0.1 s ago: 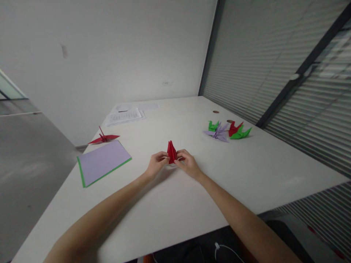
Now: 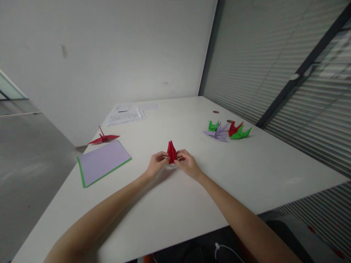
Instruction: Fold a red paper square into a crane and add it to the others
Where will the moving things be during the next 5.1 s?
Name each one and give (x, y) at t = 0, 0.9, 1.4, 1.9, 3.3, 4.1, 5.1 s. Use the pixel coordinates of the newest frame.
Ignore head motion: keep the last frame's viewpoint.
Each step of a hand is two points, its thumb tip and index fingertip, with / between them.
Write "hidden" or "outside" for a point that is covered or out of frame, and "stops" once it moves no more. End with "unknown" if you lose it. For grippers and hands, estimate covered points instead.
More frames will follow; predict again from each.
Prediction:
left hand: (171, 159)/(171, 157) (170, 159)/(171, 158) (170, 158)/(171, 155) (170, 158)/(165, 153) (171, 158)/(171, 158) (171, 158)/(166, 150) (172, 158)/(168, 152)
right hand: (174, 161)/(174, 160) (174, 161)/(174, 160) (174, 161)/(173, 160) (175, 160)/(174, 160) (176, 159)/(174, 158) (176, 158)/(177, 150) (175, 159)/(178, 155)

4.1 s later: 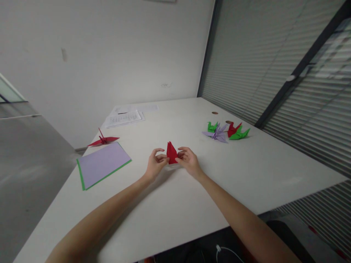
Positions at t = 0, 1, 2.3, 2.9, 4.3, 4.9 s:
partly folded red paper crane: (172, 154) (172, 154) (171, 157) (171, 158) (169, 161) (168, 165)
left hand: (170, 159)/(165, 151) (172, 160)/(168, 154) (165, 154)/(164, 152) (167, 155)/(164, 150) (167, 155)/(166, 154) (171, 158)/(169, 152)
right hand: (176, 159)/(177, 151) (175, 160)/(178, 156) (176, 161)/(176, 159) (176, 161)/(175, 159) (175, 160)/(172, 161) (173, 163)/(173, 163)

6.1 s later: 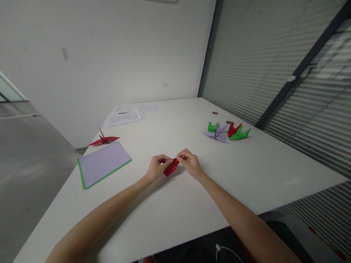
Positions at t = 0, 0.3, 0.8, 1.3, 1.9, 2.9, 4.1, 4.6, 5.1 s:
partly folded red paper crane: (172, 167) (174, 164) (173, 159) (172, 158) (172, 162) (173, 155) (173, 157) stops
left hand: (174, 160)/(173, 162) (174, 161)/(173, 158) (172, 159)/(169, 158) (171, 158)/(170, 156) (172, 158)/(170, 156) (174, 162)/(172, 159) (173, 162)/(172, 157) (173, 160)/(173, 156) (173, 160)/(169, 153)
right hand: (177, 157)/(177, 159) (179, 155)/(180, 158) (175, 160)/(176, 150) (174, 161)/(173, 155) (173, 162)/(173, 160) (174, 162)/(177, 156) (176, 162)/(174, 160) (176, 160)/(174, 161) (176, 159)/(177, 153)

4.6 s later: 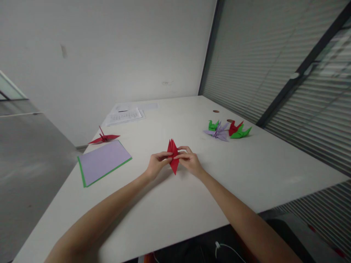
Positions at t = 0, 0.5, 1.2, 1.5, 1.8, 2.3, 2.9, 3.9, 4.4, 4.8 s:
left hand: (173, 159)/(173, 154) (173, 159)/(170, 151) (175, 160)/(173, 156) (175, 160)/(174, 158) (174, 160)/(172, 159) (178, 160)/(178, 154) (172, 157)/(168, 147) (173, 158)/(169, 153) (174, 159)/(172, 151) (173, 159)/(172, 154)
right hand: (176, 159)/(174, 159) (176, 157)/(177, 151) (175, 159)/(175, 155) (175, 159)/(176, 157) (173, 160)/(174, 157) (175, 158)/(177, 157) (176, 157)/(176, 149) (176, 157)/(176, 153) stops

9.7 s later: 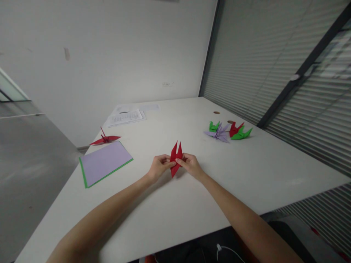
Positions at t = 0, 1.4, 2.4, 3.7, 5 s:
left hand: (177, 162)/(175, 160) (178, 163)/(177, 160) (175, 159)/(173, 162) (176, 161)/(175, 161) (171, 155)/(174, 161)

